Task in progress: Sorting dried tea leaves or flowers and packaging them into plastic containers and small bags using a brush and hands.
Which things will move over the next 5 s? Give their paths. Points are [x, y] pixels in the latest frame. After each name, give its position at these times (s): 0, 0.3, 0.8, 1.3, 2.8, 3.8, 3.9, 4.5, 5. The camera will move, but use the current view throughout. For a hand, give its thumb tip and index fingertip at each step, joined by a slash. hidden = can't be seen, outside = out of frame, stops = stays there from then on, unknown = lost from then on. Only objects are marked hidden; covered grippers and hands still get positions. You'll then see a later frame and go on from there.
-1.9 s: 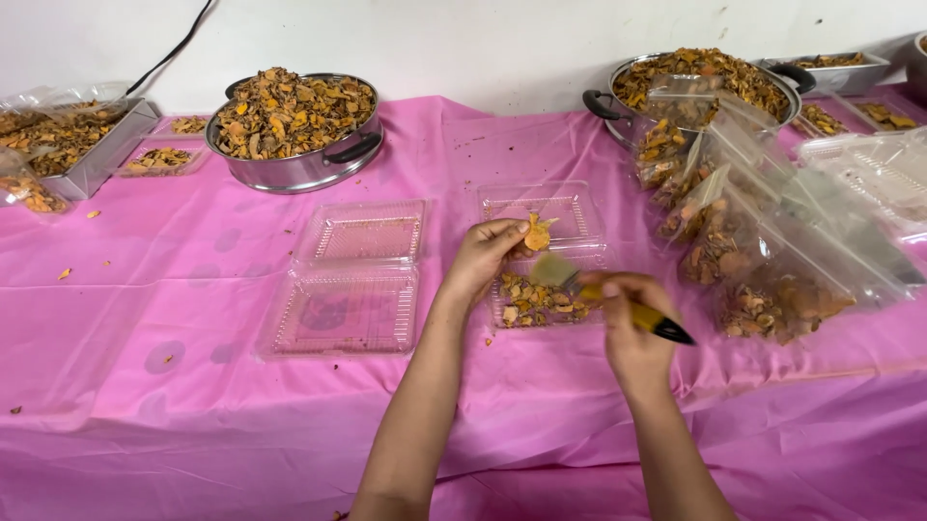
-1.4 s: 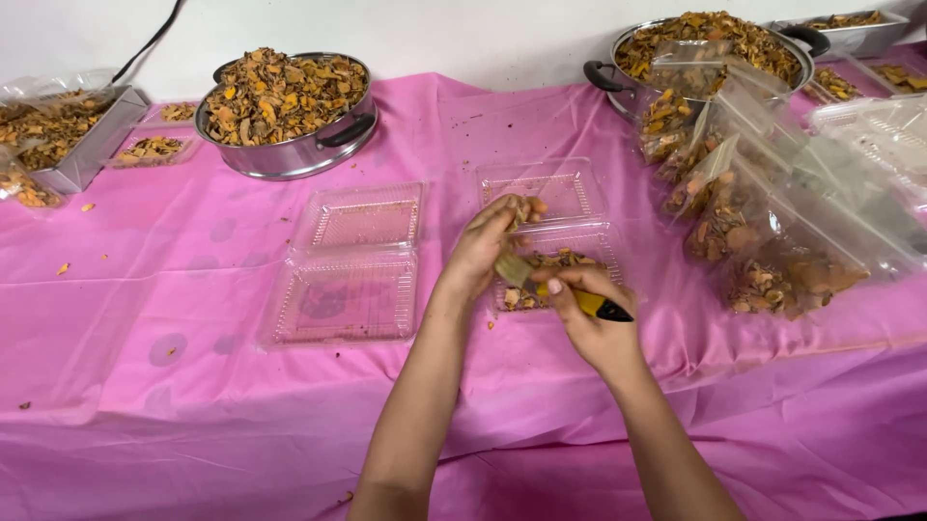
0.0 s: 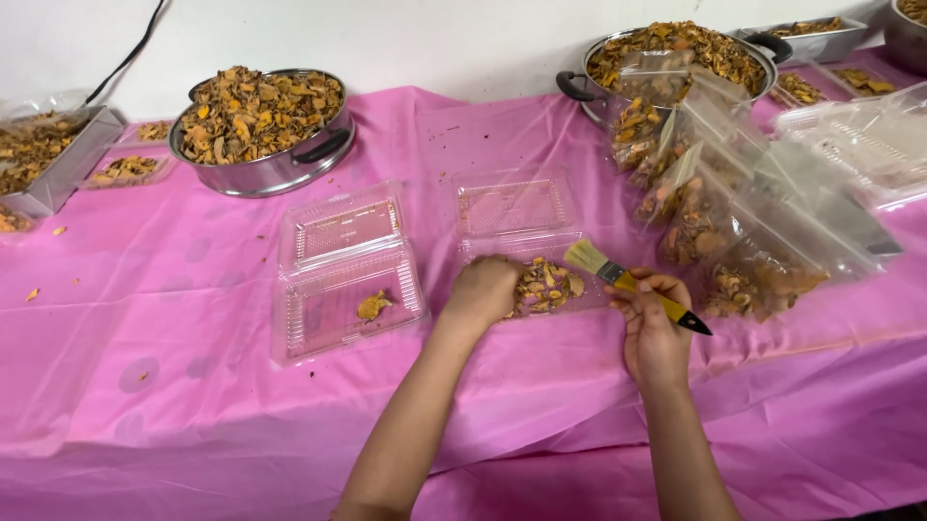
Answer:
yellow-handled brush: [637, 287] [635, 293] [601, 279] [619, 281] [589, 289] [638, 303] [636, 301] [631, 310] [582, 314]
small dried orange slice: hidden hidden hidden hidden hidden hidden hidden [521, 268] [501, 243]
left hand: [521, 294]/[523, 281] [519, 279]/[530, 250] [514, 251]/[522, 232] [535, 264]/[538, 241] [529, 234]/[536, 218] [467, 257]/[465, 243] [490, 283]/[487, 270] [518, 284]/[513, 277] [512, 265]/[515, 246]
right hand: [642, 283]/[647, 285] [639, 284]/[642, 287] [591, 281]/[596, 273] [616, 279]/[614, 273] [574, 282]/[574, 279] [640, 295]/[637, 293] [640, 295]/[637, 294] [632, 305]/[630, 305] [566, 316]/[566, 304]

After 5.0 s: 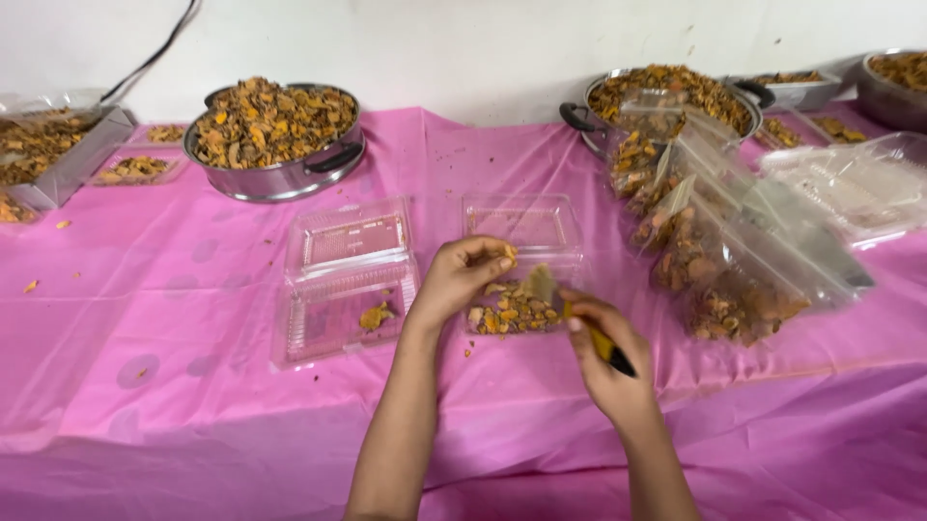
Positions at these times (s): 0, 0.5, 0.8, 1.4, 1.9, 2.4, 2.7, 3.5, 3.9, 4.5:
yellow-handled brush: [582, 321] [604, 335] [599, 329] [633, 321] [626, 322] [566, 328] [567, 330] [607, 326] [603, 326] [602, 333]
small dried orange slice: [510, 252] [503, 258] [474, 238] [355, 309] stops
narrow dried yellow slice: hidden hidden hidden hidden hidden [521, 269] [520, 269] [395, 305] [335, 322] [335, 322]
left hand: [517, 274]/[520, 257] [505, 259]/[510, 255] [472, 244]/[477, 237] [445, 300]/[446, 285] [494, 288]/[487, 286] [513, 273]/[526, 260] [509, 273]/[519, 253] [388, 302]/[392, 290] [485, 313]/[481, 317] [498, 285]/[508, 289]
right hand: [567, 322]/[567, 311] [594, 344]/[588, 328] [602, 330]/[600, 322] [646, 313]/[641, 311] [632, 315]/[630, 310] [567, 324]/[565, 322] [570, 323]/[568, 322] [609, 324]/[611, 322] [609, 323]/[601, 320] [606, 337]/[590, 331]

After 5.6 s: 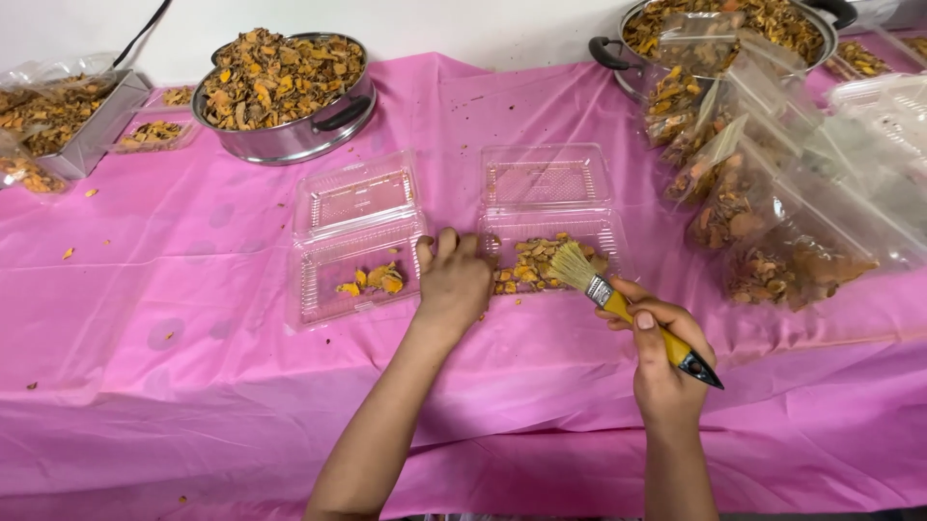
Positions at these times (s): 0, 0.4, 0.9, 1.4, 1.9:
yellow-handled brush: [634, 314] [589, 313] [619, 307] [641, 304] [651, 300]
left hand: [484, 278]/[483, 271] [524, 229]/[530, 225] [513, 246]/[520, 228] [415, 269]/[416, 278] [518, 260]/[517, 272]
right hand: [643, 313]/[628, 317] [595, 308]/[582, 311] [623, 331]/[607, 320] [641, 309]/[632, 301] [649, 309]/[640, 300]

